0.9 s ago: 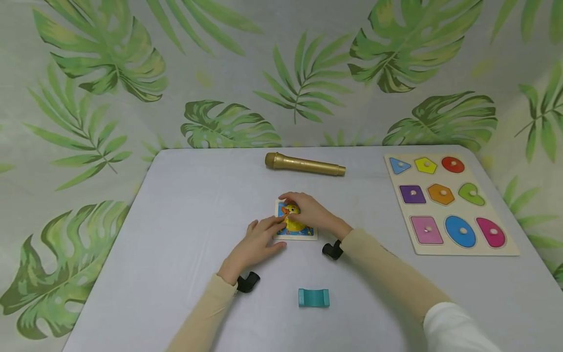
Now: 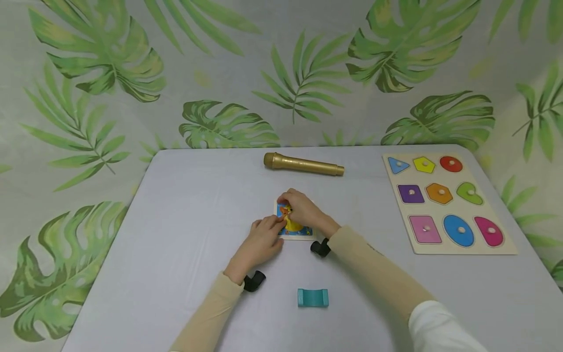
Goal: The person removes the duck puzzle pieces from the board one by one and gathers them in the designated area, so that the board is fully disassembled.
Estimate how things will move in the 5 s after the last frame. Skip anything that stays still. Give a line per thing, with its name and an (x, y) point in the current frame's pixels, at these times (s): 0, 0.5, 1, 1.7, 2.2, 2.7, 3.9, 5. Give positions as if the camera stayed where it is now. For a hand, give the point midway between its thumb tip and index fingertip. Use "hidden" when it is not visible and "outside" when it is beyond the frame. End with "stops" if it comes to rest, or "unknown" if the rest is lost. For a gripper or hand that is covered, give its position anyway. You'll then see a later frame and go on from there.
blue puzzle piece with duck beak: (282, 208) (282, 208) (291, 202) (324, 203) (324, 203) hidden hidden (324, 203)
puzzle piece with duck head: (293, 209) (293, 209) (293, 209) (293, 209) (293, 209) (294, 209) (294, 207) (336, 203)
left hand: (288, 229) (287, 228) (287, 228) (291, 229) (294, 231) (294, 230) (296, 230) (300, 229)
right hand: (288, 208) (286, 207) (296, 197) (328, 197) (327, 197) (297, 210) (299, 200) (342, 199)

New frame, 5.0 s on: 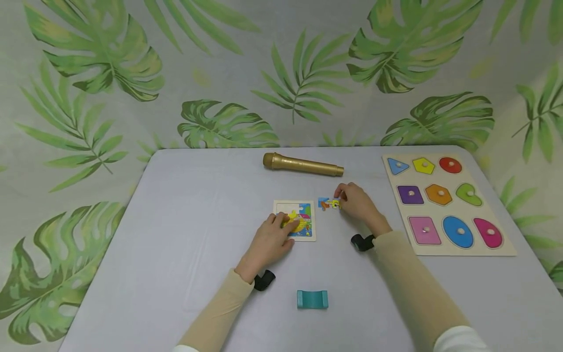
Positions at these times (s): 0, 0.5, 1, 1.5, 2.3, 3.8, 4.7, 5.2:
blue and green corner puzzle piece: (305, 208) (305, 209) (306, 209) (307, 209) (308, 206) (346, 204) (352, 204) (352, 204)
puzzle piece with duck tail and pink flower: (305, 219) (305, 219) (305, 219) (305, 219) (305, 219) (305, 219) (305, 217) (323, 216)
right hand: (342, 199) (311, 208) (309, 215) (309, 214) (310, 203) (337, 204) (309, 215) (326, 209)

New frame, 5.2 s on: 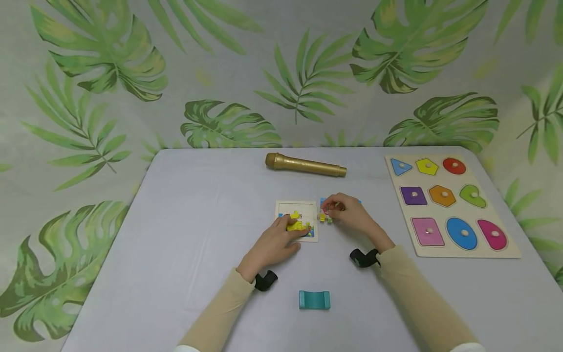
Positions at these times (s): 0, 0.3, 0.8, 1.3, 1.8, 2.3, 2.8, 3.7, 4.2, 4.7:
puzzle piece with duck tail and pink flower: (325, 216) (349, 217) (354, 217) stops
yellow duck body puzzle piece: (296, 221) (296, 221) (296, 221) (296, 221) (295, 221) (295, 219) (297, 218) (339, 216) (339, 218) hidden
left hand: (307, 236) (307, 236) (307, 236) (303, 237) (296, 238) (297, 238) (297, 238) (297, 239) (296, 238) (287, 238)
right hand: (328, 210) (353, 210) (358, 214) (347, 212) (305, 216) (302, 213) (303, 211) (343, 211) (343, 210) (309, 213)

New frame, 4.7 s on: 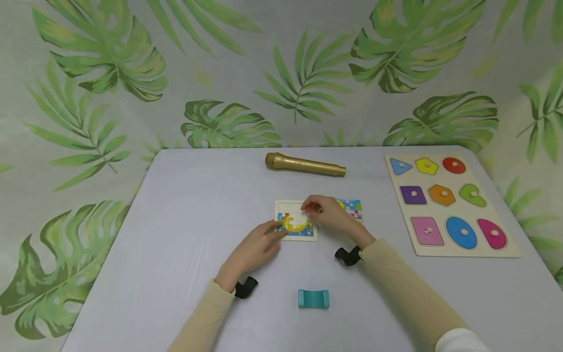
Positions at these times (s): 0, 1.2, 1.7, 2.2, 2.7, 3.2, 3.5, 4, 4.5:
blue and yellow duck chest puzzle piece: (284, 218) (287, 216) (322, 212) (325, 214) (324, 215) (326, 216) (326, 216) (326, 215) hidden
right hand: (309, 212) (292, 212) (326, 208) (330, 211) (329, 210) (329, 217) (330, 216) (331, 215) (314, 224)

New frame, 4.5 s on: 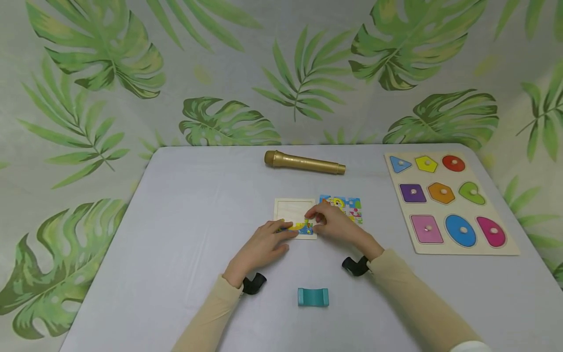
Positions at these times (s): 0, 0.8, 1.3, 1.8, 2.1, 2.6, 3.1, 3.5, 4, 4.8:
blue water corner puzzle piece: (308, 228) (312, 225) (357, 230) stops
puzzle piece with duck belly and water: (296, 228) (296, 228) (296, 228) (296, 228) (296, 228) (296, 228) (294, 229) (294, 227) (307, 226) (339, 230)
right hand: (313, 223) (316, 219) (361, 222) (363, 225) (360, 227) (326, 225) (302, 225) (299, 223) (312, 219) (342, 225)

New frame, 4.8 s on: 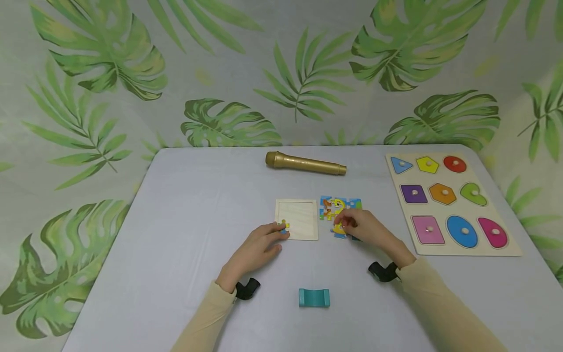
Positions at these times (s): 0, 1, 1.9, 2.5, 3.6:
blue corner puzzle piece with green plants: (284, 228) (284, 228) (282, 228) (296, 224) (326, 232)
right hand: (343, 226) (329, 223) (289, 223) (301, 218) (328, 225)

